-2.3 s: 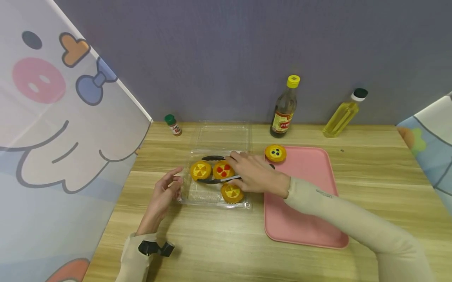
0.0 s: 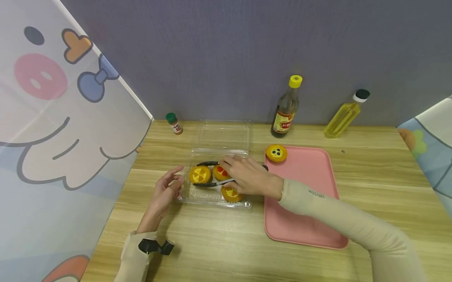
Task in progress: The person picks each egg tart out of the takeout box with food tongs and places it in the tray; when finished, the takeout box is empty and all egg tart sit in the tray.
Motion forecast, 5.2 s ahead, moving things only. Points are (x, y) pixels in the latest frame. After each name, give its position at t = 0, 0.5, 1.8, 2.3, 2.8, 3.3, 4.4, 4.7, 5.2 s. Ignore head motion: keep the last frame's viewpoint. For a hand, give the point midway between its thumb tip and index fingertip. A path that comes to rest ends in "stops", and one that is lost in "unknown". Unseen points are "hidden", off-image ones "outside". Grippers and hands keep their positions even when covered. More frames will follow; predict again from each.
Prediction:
black-tipped metal food tongs: (227, 180) (230, 179) (263, 173) (279, 174) (294, 175) (308, 175) (338, 173) stops
egg tart with yellow fruit: (200, 175) (199, 174) (228, 164) (243, 163) (257, 160) (272, 158) (304, 154) stops
right hand: (220, 176) (222, 176) (259, 173) (276, 176) (290, 176) (306, 176) (338, 174) stops

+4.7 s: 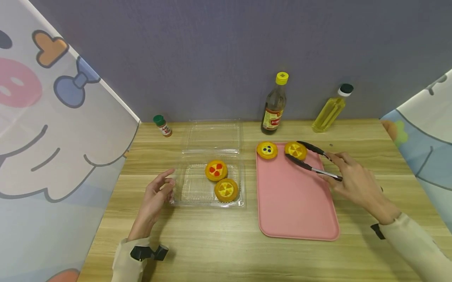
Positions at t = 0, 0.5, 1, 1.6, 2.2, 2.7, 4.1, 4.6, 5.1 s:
black-tipped metal food tongs: (328, 167) (327, 167) (323, 166) (305, 168) (286, 166) (270, 170) (247, 174) (241, 174) (238, 175)
right hand: (330, 168) (329, 167) (323, 165) (303, 168) (285, 168) (266, 172) (242, 175) (234, 175) (232, 177)

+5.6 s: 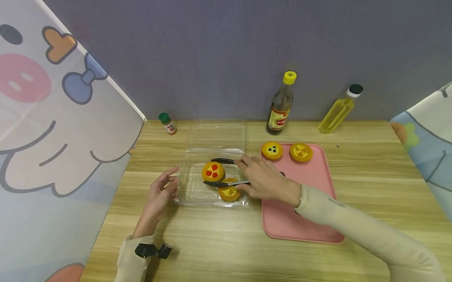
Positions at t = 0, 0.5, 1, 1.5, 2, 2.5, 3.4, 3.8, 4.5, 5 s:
black-tipped metal food tongs: (242, 175) (240, 176) (240, 176) (243, 177) (249, 175) (259, 173) (285, 176) (295, 178) (303, 183) (304, 186)
egg tart with red fruit: (213, 172) (213, 172) (212, 172) (213, 171) (216, 168) (225, 164) (250, 163) (260, 164) (269, 170) (271, 174)
right hand: (235, 176) (233, 177) (233, 177) (236, 177) (242, 176) (254, 173) (281, 175) (290, 177) (301, 186) (303, 191)

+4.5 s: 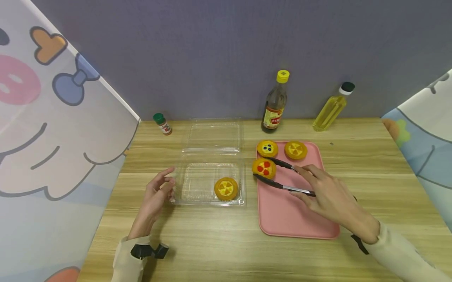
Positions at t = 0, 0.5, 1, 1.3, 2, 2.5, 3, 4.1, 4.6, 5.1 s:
black-tipped metal food tongs: (297, 181) (299, 183) (299, 184) (299, 183) (291, 178) (276, 175) (264, 178) (255, 180) (249, 176) (246, 175)
egg tart with yellow fruit: (226, 189) (226, 189) (226, 189) (226, 189) (226, 189) (226, 189) (226, 189) (225, 189) (218, 182) (215, 180)
right hand: (296, 184) (298, 188) (299, 188) (299, 187) (290, 179) (274, 177) (258, 180) (250, 184) (243, 179) (241, 179)

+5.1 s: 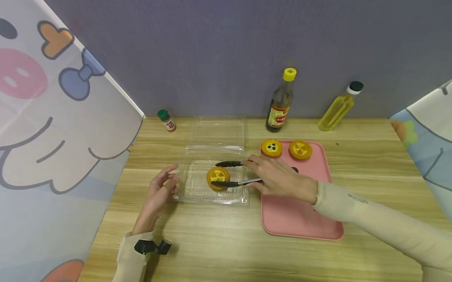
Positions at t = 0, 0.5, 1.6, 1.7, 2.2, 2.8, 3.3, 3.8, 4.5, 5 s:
black-tipped metal food tongs: (250, 174) (250, 175) (247, 181) (247, 181) (247, 181) (252, 181) (259, 179) (273, 179) (299, 179) (314, 181)
egg tart with yellow fruit: (218, 179) (217, 182) (217, 182) (217, 182) (217, 182) (218, 178) (222, 173) (235, 169) (262, 165) (277, 166)
right hand: (244, 178) (244, 178) (242, 182) (242, 182) (242, 183) (244, 182) (253, 180) (270, 180) (297, 180) (313, 183)

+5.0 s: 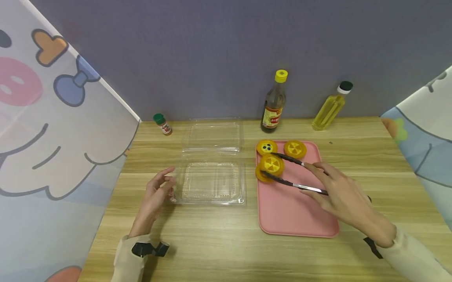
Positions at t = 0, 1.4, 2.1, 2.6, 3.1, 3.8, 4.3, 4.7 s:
black-tipped metal food tongs: (307, 179) (331, 186) (333, 183) (342, 172) (349, 167) (355, 161) stops
egg tart with yellow fruit: (271, 165) (296, 170) stops
right hand: (307, 181) (332, 189) (336, 187) (341, 174) (349, 165) (356, 158) stops

